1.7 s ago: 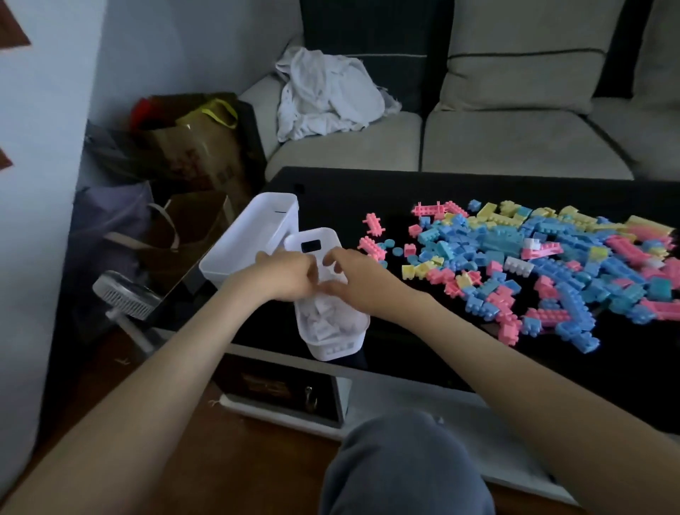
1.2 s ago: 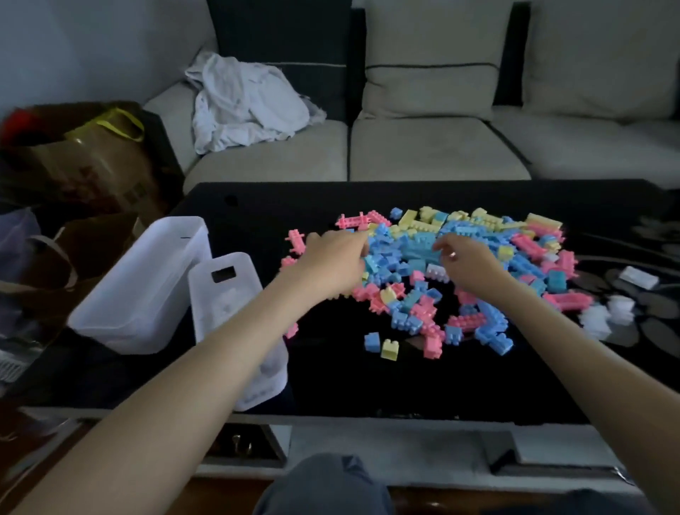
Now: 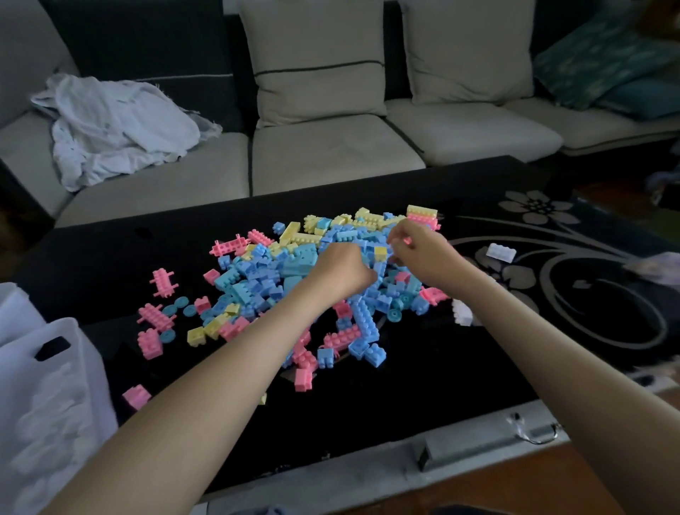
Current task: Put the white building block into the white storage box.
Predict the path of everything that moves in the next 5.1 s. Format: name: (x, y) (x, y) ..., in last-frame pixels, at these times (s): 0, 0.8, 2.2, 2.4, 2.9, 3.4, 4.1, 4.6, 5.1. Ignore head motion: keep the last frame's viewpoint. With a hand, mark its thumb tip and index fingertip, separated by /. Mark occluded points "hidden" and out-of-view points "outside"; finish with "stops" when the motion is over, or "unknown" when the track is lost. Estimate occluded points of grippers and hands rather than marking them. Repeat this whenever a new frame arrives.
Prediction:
long white building block: (501, 253) (501, 253) (501, 253) (501, 253) (501, 253) (501, 253) (501, 253) (501, 253) (488, 259)
bunch of small white blocks: (463, 312) (472, 295) (93, 328) (27, 347) outside hidden hidden hidden hidden
white building block: hidden hidden (103, 326) outside hidden hidden hidden hidden hidden
left hand: (366, 270)/(355, 271) (467, 304)/(445, 296) (115, 331)/(92, 356) outside (17, 365)/(20, 339) outside/(21, 336) (163, 265)/(177, 258) (310, 243)/(318, 241) (408, 236)/(430, 228)
right hand: (392, 236)/(387, 240) (473, 286)/(470, 286) (134, 311)/(134, 306) (41, 339)/(48, 338) (22, 426)/outside (43, 465)/outside (255, 296)/(234, 293) (409, 233)/(387, 233) (484, 263)/(483, 251)

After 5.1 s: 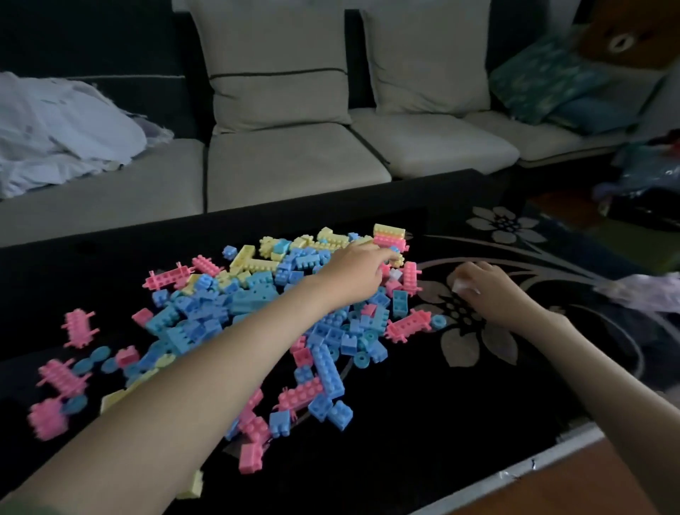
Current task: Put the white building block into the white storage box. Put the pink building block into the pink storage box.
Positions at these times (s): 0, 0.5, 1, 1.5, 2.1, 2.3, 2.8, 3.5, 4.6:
pale pink storage box: outside outside outside outside outside outside outside outside (543, 314)
long white building block: (461, 285) (429, 268) hidden hidden hidden hidden hidden hidden hidden
small white building block: (394, 275) (386, 278) (35, 389) outside hidden hidden hidden hidden hidden
left hand: (375, 264)/(399, 253) (384, 268)/(386, 261) (57, 384)/(28, 374) outside outside outside outside outside (539, 340)/(527, 321)
right hand: (457, 289)/(455, 275) (424, 260)/(420, 248) (92, 369)/(99, 336) outside outside outside outside outside (592, 345)/(572, 339)

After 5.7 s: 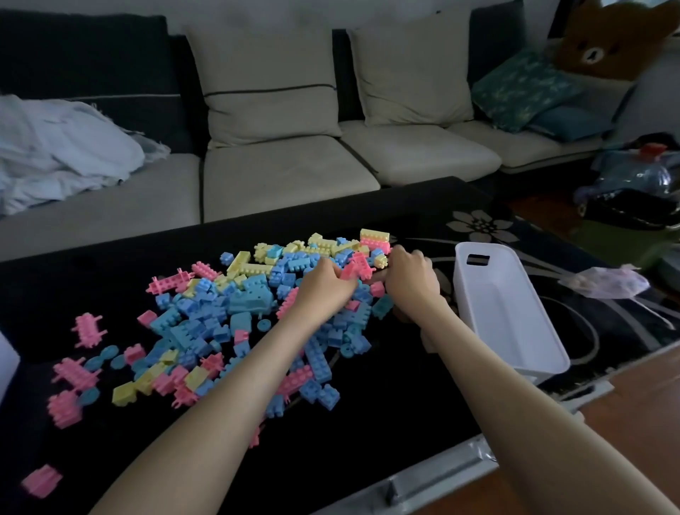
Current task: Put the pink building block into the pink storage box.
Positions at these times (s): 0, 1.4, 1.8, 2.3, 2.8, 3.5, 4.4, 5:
long pink building block: (382, 285) (505, 329) (505, 329) (505, 329) (505, 329) (505, 329) (505, 329) hidden
pink block with axle pegs: (75, 373) (75, 373) (75, 373) (77, 369) (175, 294) (327, 288) (276, 291) (386, 240)
bunch of long pink blocks: (288, 303) (288, 303) (288, 303) (231, 323) (279, 289) (341, 303) (383, 278) (414, 259)
left hand: (360, 266)/(346, 275) (123, 411)/(148, 384) (30, 425)/(39, 398) (52, 383)/(83, 354) (183, 295)/(172, 290) (348, 293)/(345, 301) (284, 284)/(295, 297) (419, 252)/(441, 259)
right hand: (389, 272)/(395, 255) (267, 393)/(286, 381) (276, 370)/(279, 365) (192, 321)/(196, 314) (260, 279)/(258, 275) (361, 258)/(364, 246) (372, 276)/(356, 278) (410, 233)/(401, 259)

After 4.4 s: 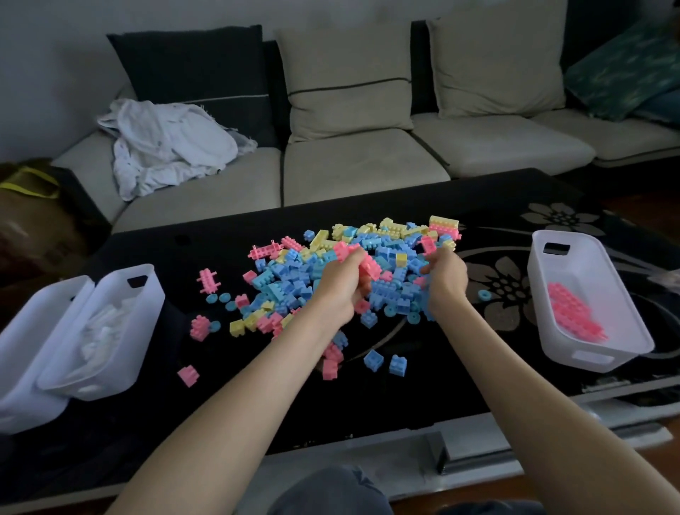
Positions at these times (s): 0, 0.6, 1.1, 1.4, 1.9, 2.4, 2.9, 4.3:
pink block with axle pegs: (356, 258) (459, 217) (586, 301) hidden hidden hidden hidden hidden
bunch of long pink blocks: (451, 256) (483, 240) (574, 315) (574, 315) hidden hidden hidden hidden
wide pink building block: (444, 230) (444, 230) (444, 230) (444, 230) (441, 230) (462, 233) (537, 223) hidden
narrow pink building block: (428, 245) (428, 245) (428, 245) (428, 245) (428, 245) (437, 255) (489, 223) hidden
left hand: (363, 253)/(372, 264) (489, 228)/(510, 235) (602, 303)/(563, 255) (471, 252)/(473, 238) (399, 238)/(418, 231) (433, 249)/(428, 255) (488, 217)/(478, 234) (226, 262)/(193, 264)
right hand: (440, 254)/(424, 256) (481, 212)/(471, 236) (598, 254)/(592, 249) (534, 230)/(528, 212) (449, 244)/(437, 231) (457, 247)/(461, 240) (545, 218)/(550, 214) (272, 248)/(256, 225)

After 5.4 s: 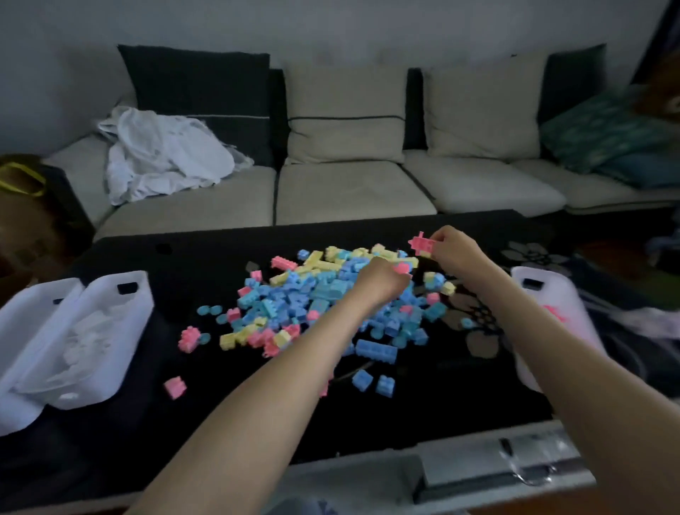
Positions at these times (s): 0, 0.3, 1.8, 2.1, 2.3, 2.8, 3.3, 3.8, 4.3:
pink block with axle pegs: (402, 268) (539, 281) hidden hidden hidden hidden hidden hidden hidden
long pink block with pegs: (422, 244) (551, 280) hidden hidden hidden hidden hidden hidden hidden
ridged pink building block: (284, 263) (284, 263) (284, 263) (279, 263) (279, 269) (301, 297) (326, 300) (503, 275) (554, 317)
bunch of pink blocks: hidden (267, 342) (267, 342) (267, 342) (267, 342) (283, 344) (279, 331) (463, 296) (538, 319)
left hand: (405, 275)/(396, 288) (549, 285)/(526, 288) (256, 278)/(259, 270) (262, 267)/(269, 258) (279, 298)/(268, 297) (290, 355)/(279, 340) (264, 324)/(265, 326) (471, 298)/(456, 289) (544, 331)/(530, 318)
right hand: (431, 245)/(427, 247) (576, 290)/(573, 290) (309, 271)/(309, 261) (277, 256)/(286, 249) (283, 265)/(289, 261) (300, 311)/(302, 306) (321, 314)/(328, 312) (501, 293)/(513, 281) (567, 309)/(561, 287)

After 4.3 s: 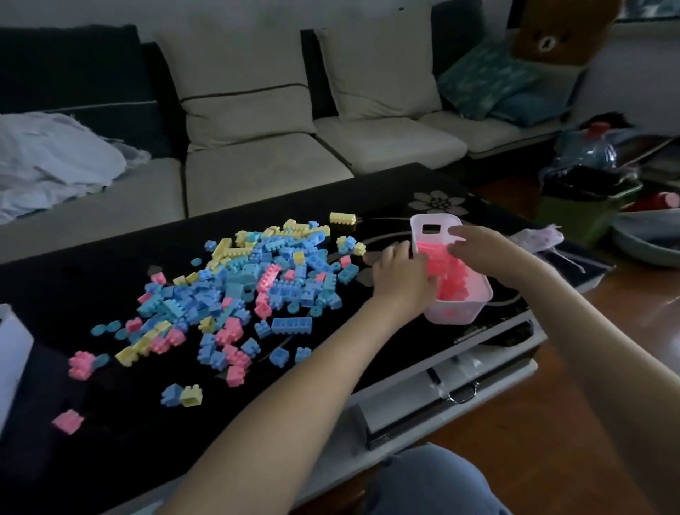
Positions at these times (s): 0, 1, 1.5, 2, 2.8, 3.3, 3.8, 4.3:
handful of small pink blocks: (236, 363) (239, 354) (215, 347) (244, 344) (258, 309) (448, 256) (426, 248) (435, 268)
left hand: (434, 270)/(425, 261) (245, 364)/(232, 332) (211, 352)/(197, 353) (208, 331)/(199, 328) (244, 288)/(228, 278) (447, 249)/(436, 240) (420, 254)/(419, 241) (252, 285)/(254, 282)
right hand: (452, 245)/(447, 226) (239, 366)/(239, 341) (224, 348)/(218, 349) (248, 349)/(235, 350) (265, 306)/(266, 309) (448, 256)/(437, 243) (428, 247)/(422, 231) (324, 275)/(313, 273)

